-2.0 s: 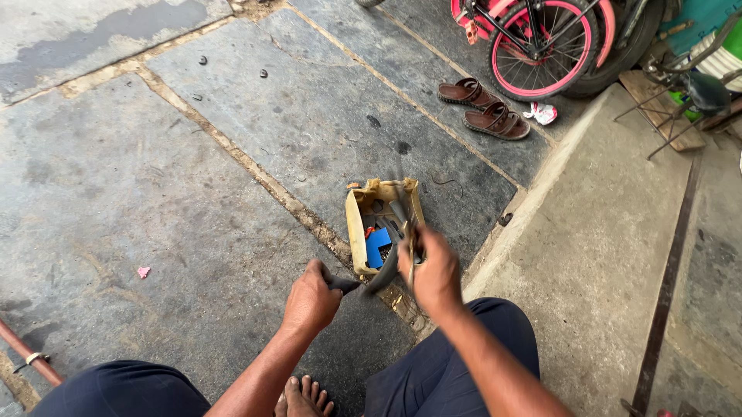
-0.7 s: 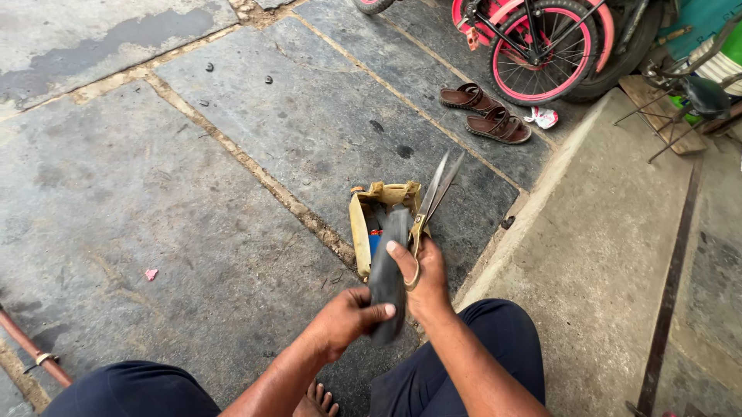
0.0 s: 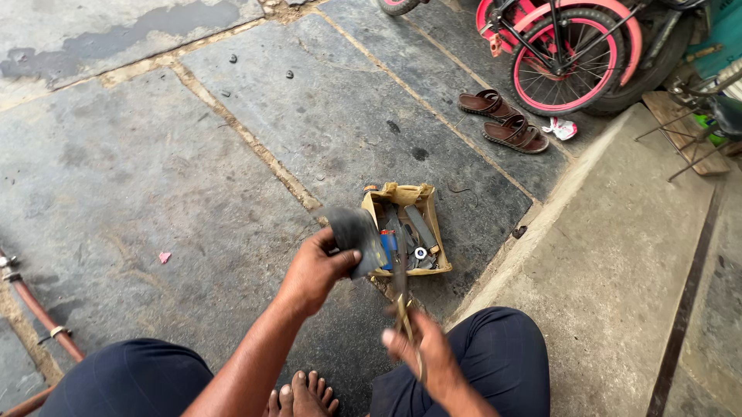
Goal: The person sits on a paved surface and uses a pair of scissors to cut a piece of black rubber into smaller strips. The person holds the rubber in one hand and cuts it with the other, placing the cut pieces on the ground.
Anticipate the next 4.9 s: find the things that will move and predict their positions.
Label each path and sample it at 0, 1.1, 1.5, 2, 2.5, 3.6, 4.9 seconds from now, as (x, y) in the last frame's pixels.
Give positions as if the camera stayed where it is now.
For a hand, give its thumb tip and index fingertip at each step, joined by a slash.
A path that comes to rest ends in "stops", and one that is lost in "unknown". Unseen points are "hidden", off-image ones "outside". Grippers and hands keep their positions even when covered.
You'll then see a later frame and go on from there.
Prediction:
metal scissors with brass handles: (402, 301) (375, 318) (374, 319) (373, 316) (375, 317) (376, 321) (377, 324)
tapered black rubber piece: (355, 240) (353, 247) (353, 248) (349, 246) (356, 256) stops
left hand: (357, 254)/(360, 234) (352, 259)/(355, 237) (351, 259)/(354, 238) (350, 259)/(353, 236) (357, 273)/(361, 248) (354, 270)/(359, 251) (354, 257)/(360, 239)
right hand: (385, 334)/(388, 316) (359, 349)/(370, 335) (359, 348)/(372, 339) stops

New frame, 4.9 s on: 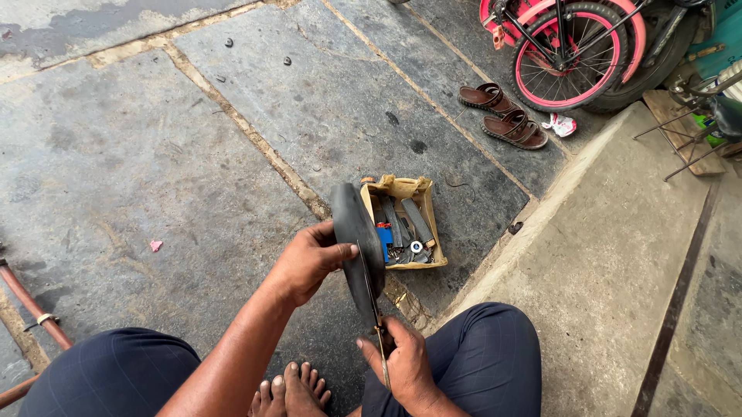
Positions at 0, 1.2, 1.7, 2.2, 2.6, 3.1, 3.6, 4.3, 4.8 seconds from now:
tapered black rubber piece: (358, 249) (363, 252) (358, 250) (361, 256) (357, 260) (362, 263) (366, 272) (363, 270) (368, 280)
left hand: (355, 250)/(361, 232) (363, 263)/(366, 242) (353, 246)/(359, 232) (356, 251)/(364, 237) (351, 239)/(357, 234) (356, 247)/(360, 242) (363, 257)/(368, 251) (360, 254)/(362, 252) (368, 269)/(374, 264)

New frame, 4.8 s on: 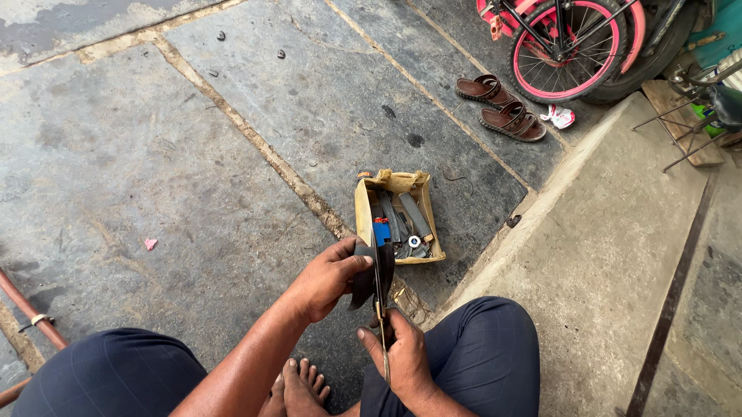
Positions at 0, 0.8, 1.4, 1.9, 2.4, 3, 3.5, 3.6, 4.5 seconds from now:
metal scissors with brass handles: (379, 308) (378, 309) (388, 302) (581, 285) (541, 367) (552, 337) stops
tapered black rubber piece: (368, 272) (364, 273) (353, 270) (357, 256) (353, 270) (386, 283) (374, 318) (362, 310) (353, 273)
straight black rubber strip: hidden hidden hidden hidden hidden hidden (444, 236) (455, 235) (419, 256)
left hand: (368, 261)/(374, 256) (361, 262)/(369, 254) (350, 250)/(357, 245) (355, 242)/(354, 241) (358, 259)/(351, 258) (377, 249)/(374, 260) (389, 299)/(392, 313) (376, 294)/(373, 306) (370, 296)/(358, 268)
right hand: (360, 331)/(374, 327) (358, 335)/(374, 333) (364, 324)/(379, 319) (556, 309)/(578, 316) (544, 399)/(554, 388) (386, 264)/(388, 259) (492, 212)/(492, 215) (483, 214)/(483, 217) (422, 246)/(422, 246)

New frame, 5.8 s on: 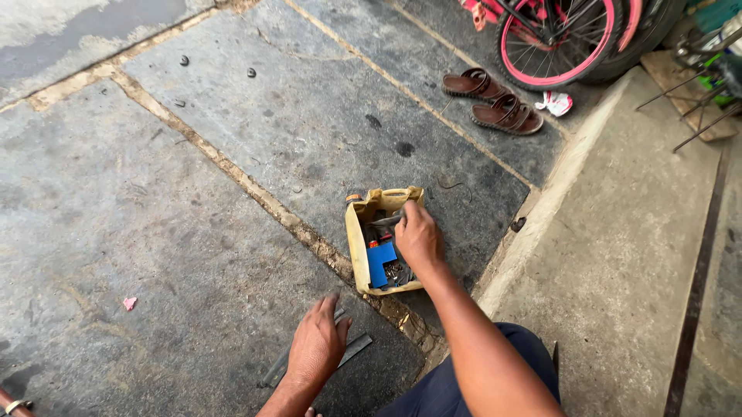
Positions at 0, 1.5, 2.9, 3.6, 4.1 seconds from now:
metal scissors with brass handles: (555, 354) (555, 354) (563, 353) (375, 372) (368, 373)
tapered black rubber piece: (278, 366) (307, 345) stops
wide dark rubber strip: (387, 220) (405, 349) (366, 310) (350, 315) (341, 317)
left hand: (348, 321)/(332, 295) (411, 362)/(406, 365) (363, 314)/(364, 315) (344, 314)/(342, 317) (339, 312)/(338, 315)
right hand: (403, 216)/(406, 213) (423, 337)/(422, 333) (539, 383)/(560, 364) outside/(379, 401) outside/(369, 401)

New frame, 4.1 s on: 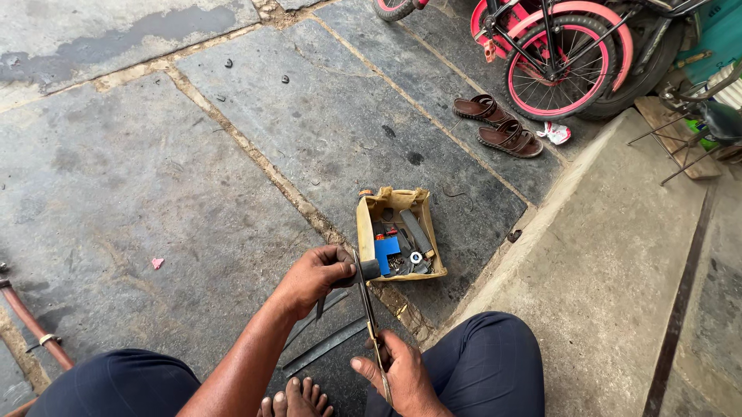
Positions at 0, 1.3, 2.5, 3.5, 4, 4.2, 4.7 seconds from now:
metal scissors with brass handles: (372, 327) (374, 345) (348, 356) (315, 328) (316, 331) (318, 331) (328, 327)
wide dark rubber strip: (354, 273) (346, 289) (304, 321) (285, 305) (287, 309) (287, 309) (279, 291)
left hand: (352, 267)/(351, 270) (346, 278)/(345, 282) (316, 291)/(314, 292) (294, 283)/(293, 283) (297, 287)/(296, 287) (297, 287)/(295, 289) (279, 282)/(280, 284)
right hand: (355, 356)/(371, 352) (353, 372)/(367, 364) (335, 391)/(349, 382) (306, 365)/(320, 364) (309, 368)/(326, 367) (309, 368)/(327, 368) (316, 354)/(330, 362)

